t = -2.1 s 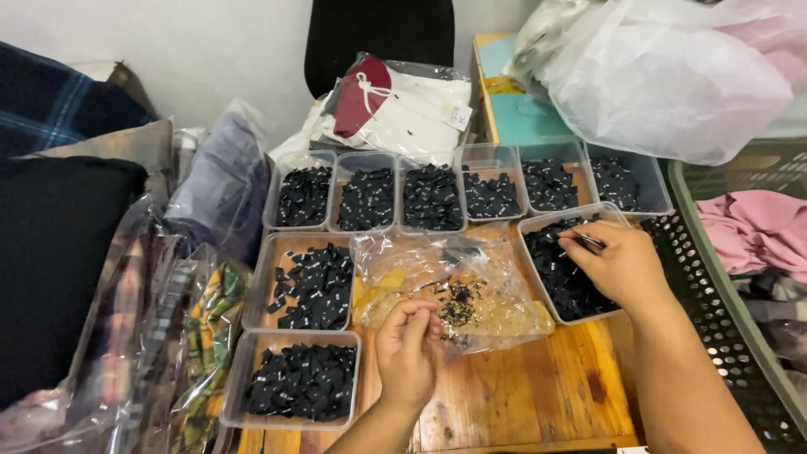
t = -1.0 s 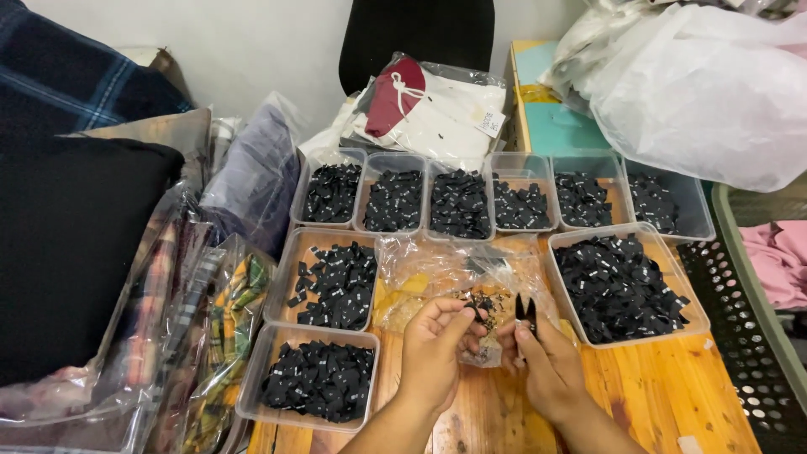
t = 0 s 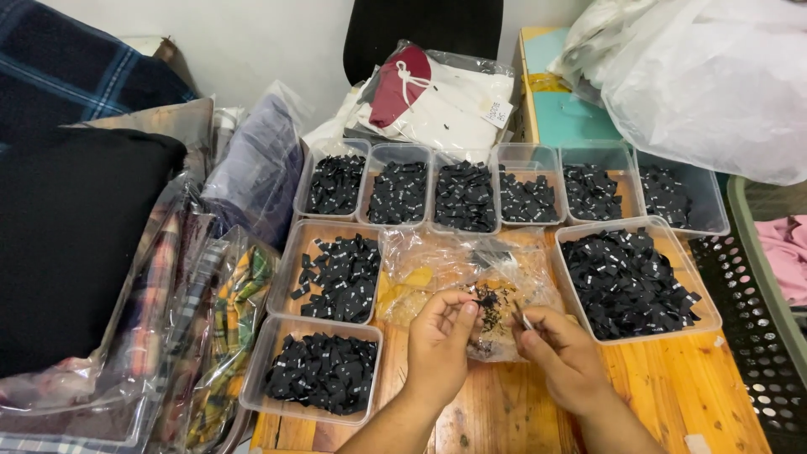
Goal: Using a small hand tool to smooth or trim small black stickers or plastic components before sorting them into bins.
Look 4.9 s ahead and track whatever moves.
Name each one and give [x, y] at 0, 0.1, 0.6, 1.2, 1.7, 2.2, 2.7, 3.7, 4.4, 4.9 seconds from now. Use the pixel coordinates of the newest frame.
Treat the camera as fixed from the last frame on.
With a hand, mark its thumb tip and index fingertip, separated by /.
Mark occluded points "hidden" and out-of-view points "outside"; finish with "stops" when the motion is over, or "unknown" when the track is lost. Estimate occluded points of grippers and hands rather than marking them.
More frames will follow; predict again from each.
black thread snips: [526, 324] [519, 325] [503, 319] [500, 320] [501, 321] [501, 323] [502, 323] [505, 326] stops
small black label: [479, 301] [482, 303] [483, 305] [484, 306] [485, 308] [485, 309] [486, 310] stops
left hand: [474, 307]/[478, 303] [475, 308]/[481, 304] [479, 312]/[485, 308] [479, 314]/[490, 321] [479, 316]/[490, 322] [481, 317]/[489, 324] [482, 318]/[490, 323] [484, 321]/[491, 330] stops
right hand: [524, 336]/[507, 325] [519, 336]/[508, 310] [514, 330]/[512, 329] [506, 330]/[500, 325] stops

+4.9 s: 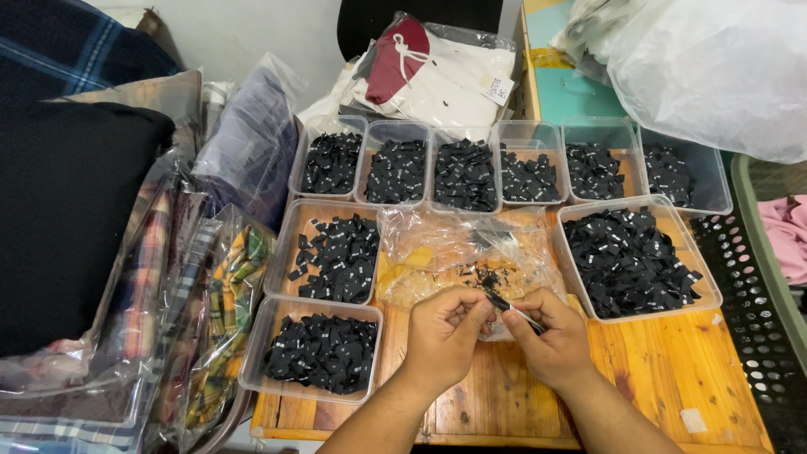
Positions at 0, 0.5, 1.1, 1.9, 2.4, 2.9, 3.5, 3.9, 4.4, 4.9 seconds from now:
black thread snips: [511, 310] [512, 310] [531, 313] [524, 292] [524, 310] [519, 310] [525, 302] stops
left hand: [488, 303]/[493, 312] [487, 302]/[492, 313] [484, 297]/[491, 303] [490, 300]/[495, 289] [498, 309]/[500, 294] [500, 309]/[507, 299] [488, 297]/[484, 293] [491, 299]/[488, 298] [499, 307]/[508, 300] [495, 302]/[501, 297]
right hand: [509, 316]/[515, 315] [509, 314]/[512, 317] [506, 305]/[512, 317] [531, 300]/[525, 299] [498, 318]/[505, 302] [501, 317]/[499, 312] [507, 308]/[507, 303] [503, 306]/[506, 307] [507, 308]/[505, 309] [506, 308]/[505, 301]

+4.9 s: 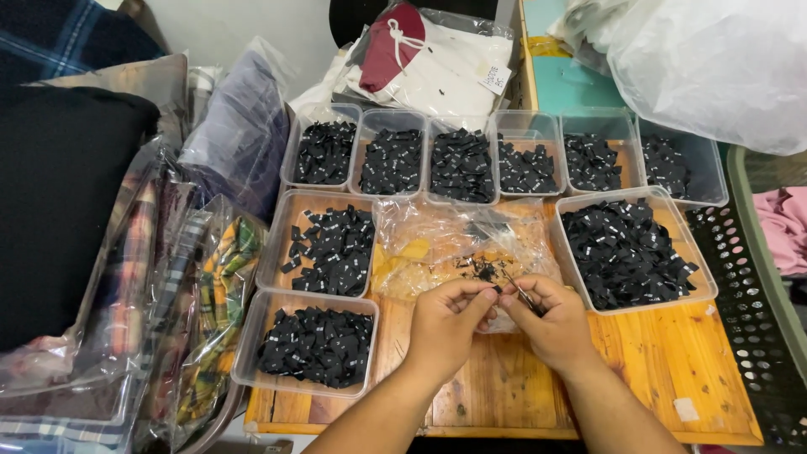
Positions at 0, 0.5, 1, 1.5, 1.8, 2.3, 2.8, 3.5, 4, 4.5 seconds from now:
black thread snips: [523, 295] [524, 294] [499, 296] stops
left hand: [493, 294]/[500, 290] [497, 299]/[502, 295] [480, 288]/[483, 281] [483, 290]/[486, 286] stops
right hand: [504, 300]/[502, 293] [508, 298]/[507, 300] [505, 304]/[492, 298] [504, 303]/[495, 296] [504, 304]/[495, 300] [505, 303]/[499, 310] stops

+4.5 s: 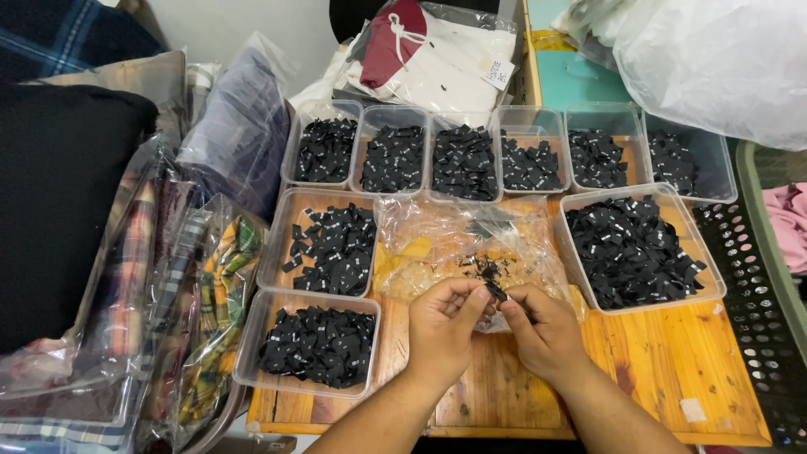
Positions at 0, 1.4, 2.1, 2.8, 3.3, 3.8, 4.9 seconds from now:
black thread snips: [501, 295] [502, 294] [501, 296] [502, 296] [505, 294] [502, 297] [520, 282]
left hand: [485, 292]/[489, 291] [487, 293]/[489, 292] [484, 293]/[488, 292] [485, 293]/[489, 294] [486, 293]/[487, 292] [485, 295]/[485, 294] [462, 285]/[485, 275]
right hand: [505, 305]/[500, 307] [509, 305]/[502, 307] [509, 306]/[502, 306] [508, 306]/[504, 309] [512, 302]/[504, 305] [509, 305]/[504, 308] [533, 290]/[511, 295]

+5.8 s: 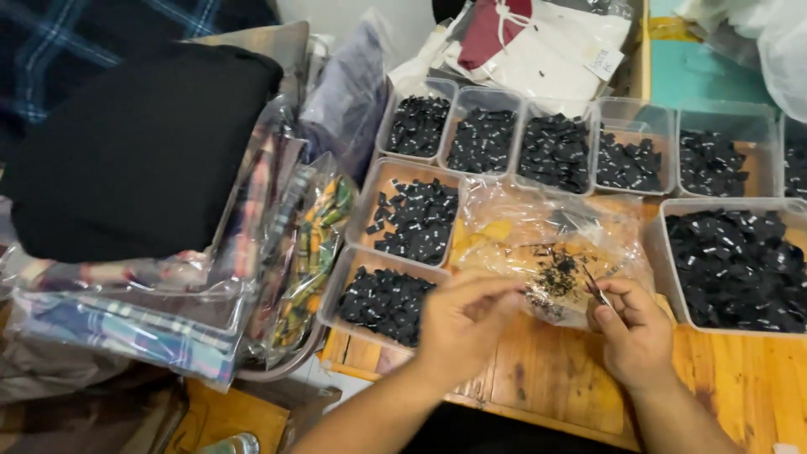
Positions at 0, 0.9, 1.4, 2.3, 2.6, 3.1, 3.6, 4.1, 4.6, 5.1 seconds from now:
black thread snips: [598, 291] [795, 272] [728, 262] [673, 305] [608, 336] [631, 290] [624, 291] [624, 290] [625, 291] [594, 288]
small black label: hidden hidden hidden [629, 275] [576, 287] [573, 282] [579, 289] [581, 292] [583, 296] [561, 281]
left hand: [517, 302]/[524, 289] [514, 299]/[520, 294] [605, 308]/[615, 301] [583, 301]/[589, 290] [579, 299]/[583, 289] [568, 291]/[570, 284] [576, 297]/[580, 281] [578, 300]/[579, 291] [580, 301]/[581, 297] [555, 280]/[556, 279]
right hand: [601, 305]/[594, 290] [773, 262]/[748, 262] [719, 267]/[720, 261] [652, 294]/[641, 277] [592, 316]/[593, 290] [602, 300]/[600, 286] [587, 295]/[589, 301] [588, 297]/[587, 300] [588, 298]/[588, 304] [603, 294]/[572, 298]

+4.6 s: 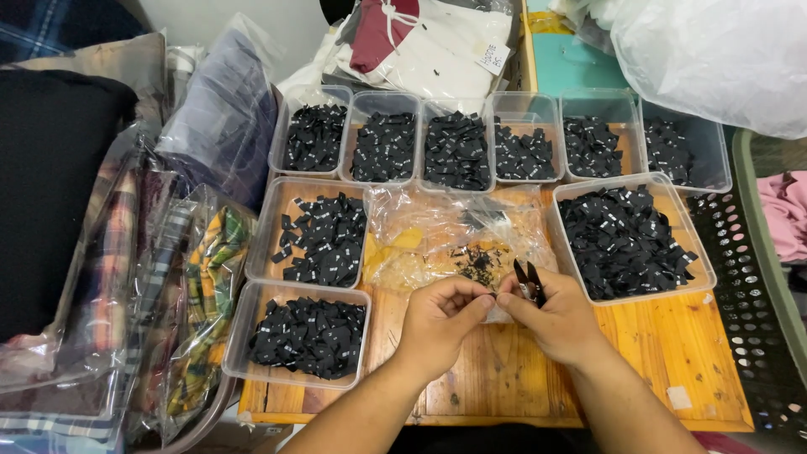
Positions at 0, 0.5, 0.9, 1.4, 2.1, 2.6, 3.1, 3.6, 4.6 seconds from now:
black thread snips: [531, 284] [504, 286] [485, 299] stops
small black label: [494, 295] [473, 285] [470, 285] [479, 290] stops
left hand: [492, 301]/[492, 298] [466, 285]/[468, 283] [464, 287]/[466, 285] [476, 293]/[476, 289] stops
right hand: [500, 296]/[501, 301] [512, 291]/[487, 297] [491, 310]/[486, 316] [493, 308]/[489, 316] [493, 309]/[492, 318] [491, 309]/[490, 317] [497, 304]/[497, 315] [492, 305]/[488, 315] [493, 305]/[495, 320]

